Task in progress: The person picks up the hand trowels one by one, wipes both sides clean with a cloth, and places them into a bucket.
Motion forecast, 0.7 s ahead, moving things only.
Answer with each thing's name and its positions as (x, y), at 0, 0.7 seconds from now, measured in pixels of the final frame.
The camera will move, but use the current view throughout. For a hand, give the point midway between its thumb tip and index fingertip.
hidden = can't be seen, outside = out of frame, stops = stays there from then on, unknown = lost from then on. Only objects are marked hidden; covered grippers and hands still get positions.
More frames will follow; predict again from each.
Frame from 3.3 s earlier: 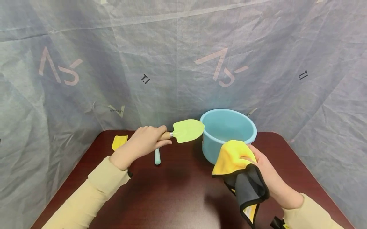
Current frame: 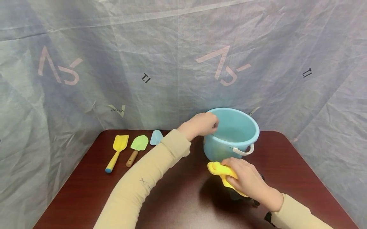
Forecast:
left hand: (214, 128) (185, 136)

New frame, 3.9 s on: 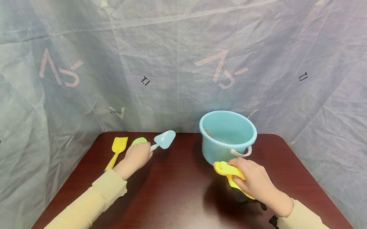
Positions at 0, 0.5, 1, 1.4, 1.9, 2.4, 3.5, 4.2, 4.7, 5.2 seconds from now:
light blue trowel: (162, 142) (169, 149) (179, 155) (189, 164) (195, 171) (194, 172) (197, 174) (197, 177) (194, 178) (189, 177)
yellow and gray cloth: (232, 176) (240, 170) (241, 161) (233, 160) (223, 166) (223, 168) (224, 171) (228, 173) (231, 175) (234, 175)
left hand: (149, 153) (150, 157) (159, 163) (167, 168) (176, 174) (182, 175) (181, 176) (178, 176) (174, 177) (168, 177)
right hand: (233, 170) (240, 162) (240, 151) (229, 152) (213, 164) (211, 170) (213, 176) (216, 177) (220, 177) (223, 179)

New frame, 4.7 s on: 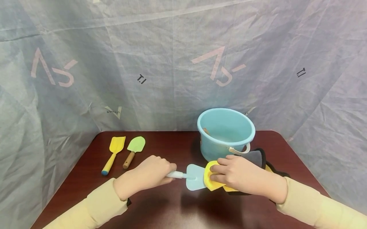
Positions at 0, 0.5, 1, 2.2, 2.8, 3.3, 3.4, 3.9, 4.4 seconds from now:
yellow and gray cloth: (229, 174) (233, 174) (241, 179) (238, 166) (224, 164) (220, 167) (220, 168) (221, 173) (226, 176)
left hand: (171, 177) (166, 177) (163, 180) (164, 175) (170, 173) (177, 173) (178, 174) (182, 177) (184, 178)
right hand: (218, 176) (222, 177) (229, 181) (229, 165) (213, 160) (209, 168) (208, 170) (209, 175) (213, 180)

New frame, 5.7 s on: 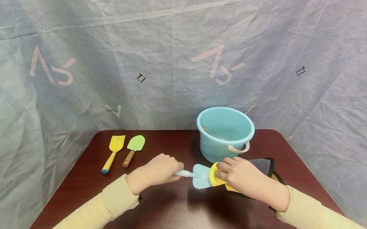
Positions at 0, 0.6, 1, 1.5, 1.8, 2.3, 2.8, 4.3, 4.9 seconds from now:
light blue trowel: (198, 176) (192, 175) (185, 170) (185, 170) (188, 170) (195, 167) (196, 167) (198, 170) (196, 172)
yellow and gray cloth: (233, 174) (240, 172) (248, 170) (249, 159) (243, 152) (228, 147) (225, 148) (227, 156) (228, 158)
left hand: (178, 175) (170, 175) (163, 173) (164, 173) (167, 172) (173, 168) (179, 168) (181, 170) (176, 172)
right hand: (223, 176) (228, 172) (234, 167) (238, 157) (232, 149) (216, 149) (208, 155) (212, 168) (215, 170)

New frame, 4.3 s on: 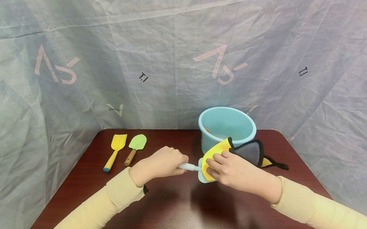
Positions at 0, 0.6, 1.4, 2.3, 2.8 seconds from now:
light blue trowel: (200, 169) (198, 172) (193, 174) (186, 166) (184, 149)
yellow and gray cloth: (229, 156) (230, 158) (235, 160) (244, 168) (238, 170)
left hand: (183, 170) (178, 171) (172, 174) (162, 169) (161, 157)
right hand: (214, 167) (216, 170) (223, 171) (233, 177) (231, 183)

